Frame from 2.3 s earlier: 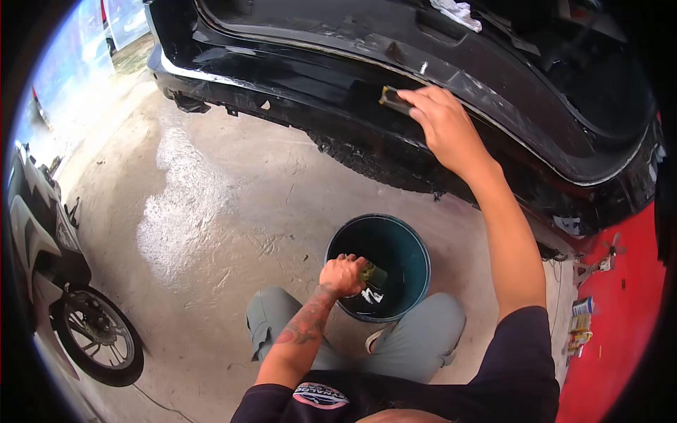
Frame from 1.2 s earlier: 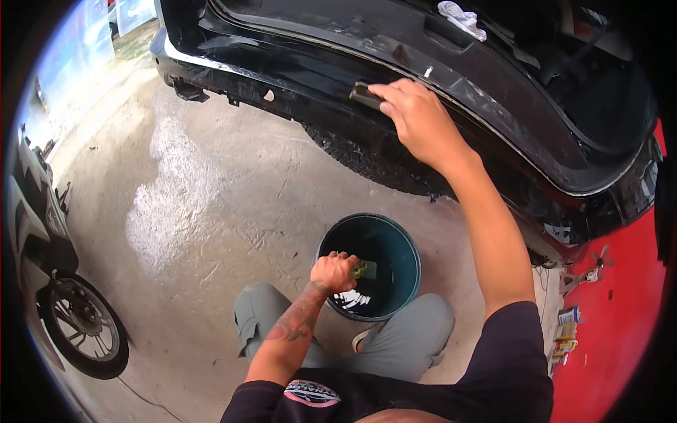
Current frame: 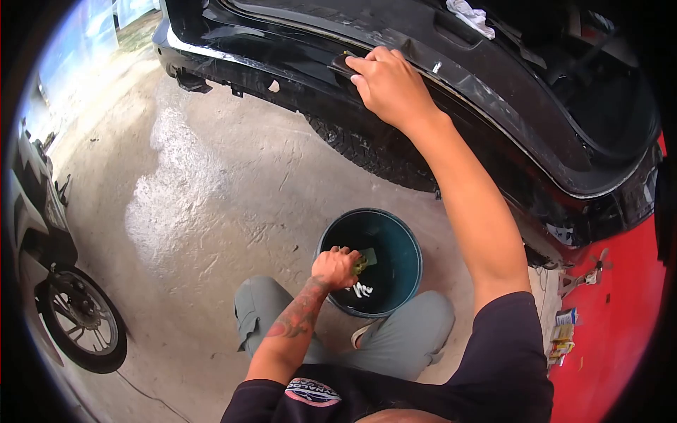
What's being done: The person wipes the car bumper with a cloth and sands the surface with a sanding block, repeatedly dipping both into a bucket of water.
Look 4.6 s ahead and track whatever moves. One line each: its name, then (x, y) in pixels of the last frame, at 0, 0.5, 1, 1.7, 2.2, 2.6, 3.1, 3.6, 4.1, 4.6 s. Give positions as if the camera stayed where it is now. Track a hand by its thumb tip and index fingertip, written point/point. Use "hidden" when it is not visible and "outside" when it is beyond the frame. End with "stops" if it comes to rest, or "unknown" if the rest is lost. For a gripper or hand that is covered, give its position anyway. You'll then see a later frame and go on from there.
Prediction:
black sanding block: (348, 67) (343, 72) (344, 75) (344, 71) (339, 64) (342, 62) (344, 65) (342, 72) (382, 209) (361, 256)
yellow-green cloth: (360, 264) (360, 264) (361, 263) (360, 263) (359, 263) (359, 264) (359, 263) (360, 263) (361, 266) (349, 278)
left hand: (353, 277)/(356, 256) (353, 277)/(356, 256) (352, 277)/(356, 255) (353, 276)/(356, 254) (352, 276)/(356, 255) (352, 276)/(355, 257) (353, 278)/(356, 255) (354, 278)/(357, 256) (371, 273)/(360, 258) (364, 262)/(360, 246)
right hand: (358, 79)/(353, 67) (355, 88)/(347, 74) (357, 91)/(350, 75) (357, 82)/(347, 64) (347, 76)/(339, 59) (351, 74)/(345, 57) (355, 78)/(349, 60) (353, 84)/(344, 69) (393, 228)/(384, 201) (363, 267)/(363, 252)

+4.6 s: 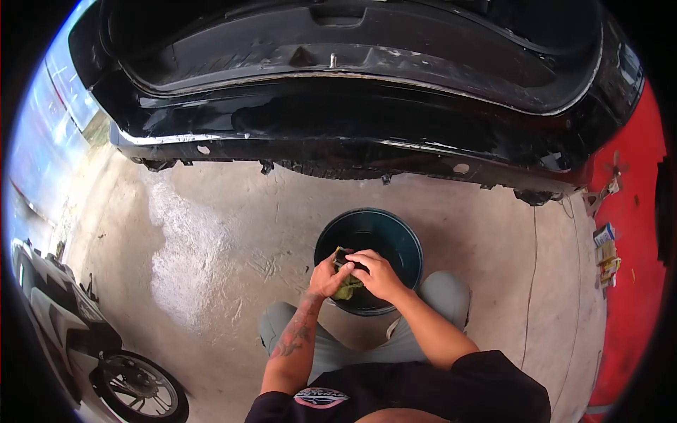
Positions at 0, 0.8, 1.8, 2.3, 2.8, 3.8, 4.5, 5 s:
black sanding block: (348, 260) (333, 243) (347, 249) (345, 250) (344, 252) (342, 250) (351, 254) (346, 256)
yellow-green cloth: (346, 283) (341, 265) (345, 275) (345, 274) hidden hidden (345, 280) (341, 282)
pale green flat block: (297, 260) (297, 260) (488, 295) (300, 135) (323, 120) (208, 130) (414, 263) (389, 254)
left hand: (353, 264)/(348, 251) (329, 248)/(323, 244) (346, 257)/(335, 245) (350, 255)/(336, 244) (350, 257)/(335, 245) (350, 256)/(334, 244) (351, 259)/(340, 249) (347, 260)/(341, 261)
right hand: (353, 270)/(347, 256) (391, 248)/(391, 240) (492, 288)/(491, 279) (343, 115)/(311, 114) (333, 102)/(308, 111) (230, 112)/(215, 130) (433, 257)/(416, 257) (359, 277)/(360, 258)

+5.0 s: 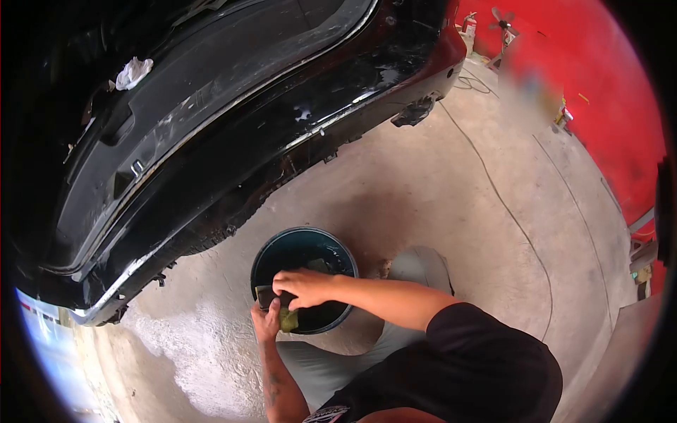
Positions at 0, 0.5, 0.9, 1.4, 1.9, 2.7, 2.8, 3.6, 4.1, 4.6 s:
black sanding block: (272, 296) (267, 276) (273, 263) (311, 264) (278, 269) (310, 108) (312, 91) (300, 88) (294, 90) (310, 87)
yellow-green cloth: (287, 317) (281, 310) (301, 314) (303, 311) (185, 332) (200, 97) (148, 196) outside stops
left hand: (276, 298)/(276, 300) (274, 295)/(270, 293) (317, 304)/(307, 286) (307, 304)/(296, 296) (181, 309)/(185, 299) (210, 82)/(201, 92) (160, 175)/(154, 182) outside outside outside
right hand: (293, 307)/(281, 291) (277, 284)/(269, 268) (279, 267)/(270, 253) (304, 260)/(306, 257) (261, 256)/(279, 243) (308, 124)/(309, 97) (305, 111)/(306, 87) (290, 109)/(292, 86) (294, 103)/(294, 82) (300, 103)/(307, 82)

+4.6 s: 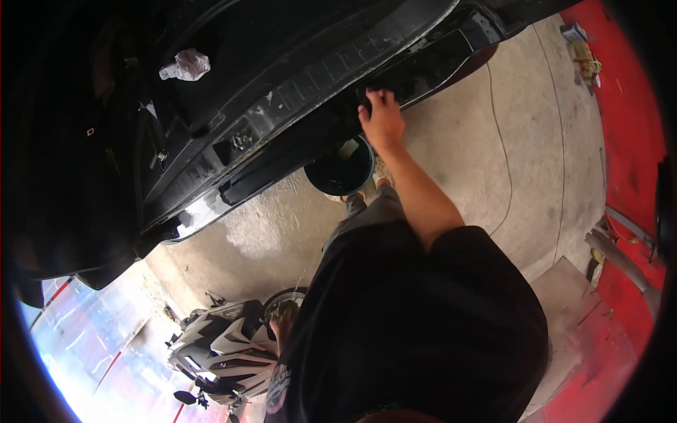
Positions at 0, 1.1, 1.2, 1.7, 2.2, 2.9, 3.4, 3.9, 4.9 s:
black sanding block: (367, 99) (358, 100) (350, 114) (365, 101) (374, 98) (380, 91) (377, 92) (367, 106) (366, 95)
right hand: (361, 111)/(365, 95) (354, 114)/(355, 98) (352, 122)/(352, 106) (365, 113)/(365, 96) (370, 111)/(375, 95) (382, 106)/(380, 89) (377, 107)/(377, 91) (371, 114)/(369, 96) (363, 109)/(365, 92)

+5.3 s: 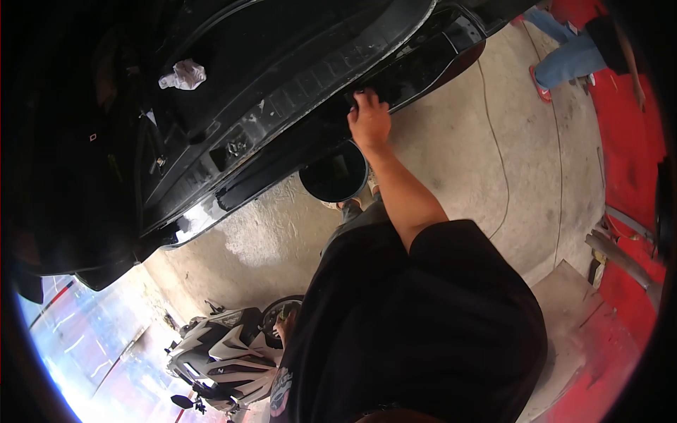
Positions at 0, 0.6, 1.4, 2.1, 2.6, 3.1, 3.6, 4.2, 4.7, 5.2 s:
black sanding block: (355, 99) (355, 100) (355, 99) (361, 104) (371, 96) (369, 108) (356, 121) (360, 98) (403, 118) (401, 107)
right hand: (353, 113)/(353, 98) (354, 111)/(356, 95) (352, 113)/(354, 98) (358, 115)/(360, 99) (367, 110)/(370, 93) (367, 121)/(368, 104) (357, 129)/(358, 112) (358, 111)/(360, 95) (395, 123)/(403, 108) (400, 113)/(405, 98)

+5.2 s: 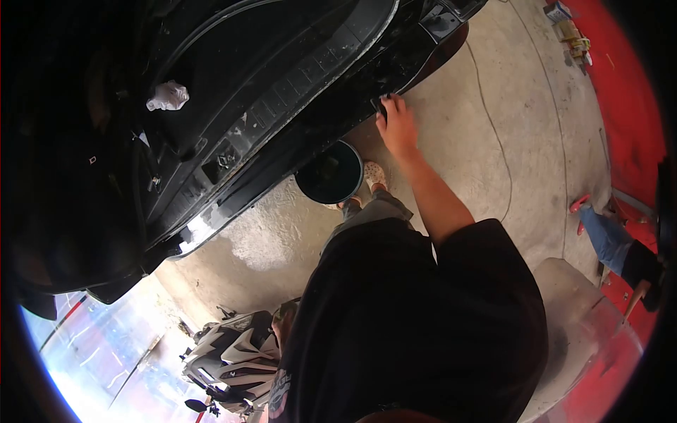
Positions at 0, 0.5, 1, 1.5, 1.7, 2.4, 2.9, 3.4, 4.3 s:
black sanding block: (382, 106) (383, 85) (369, 92) (372, 103) (390, 87) (399, 92) (386, 90) (361, 104) (363, 108)
yellow-green cloth: hidden hidden hidden hidden hidden hidden hidden (305, 320) (327, 322)
right hand: (381, 112)/(385, 95) (382, 98)/(382, 82) (373, 104)/(373, 88) (378, 111)/(378, 94) (387, 101)/(391, 84) (394, 103)/(400, 87) (383, 105)/(387, 88) (367, 107)/(366, 91) (365, 113)/(363, 97)

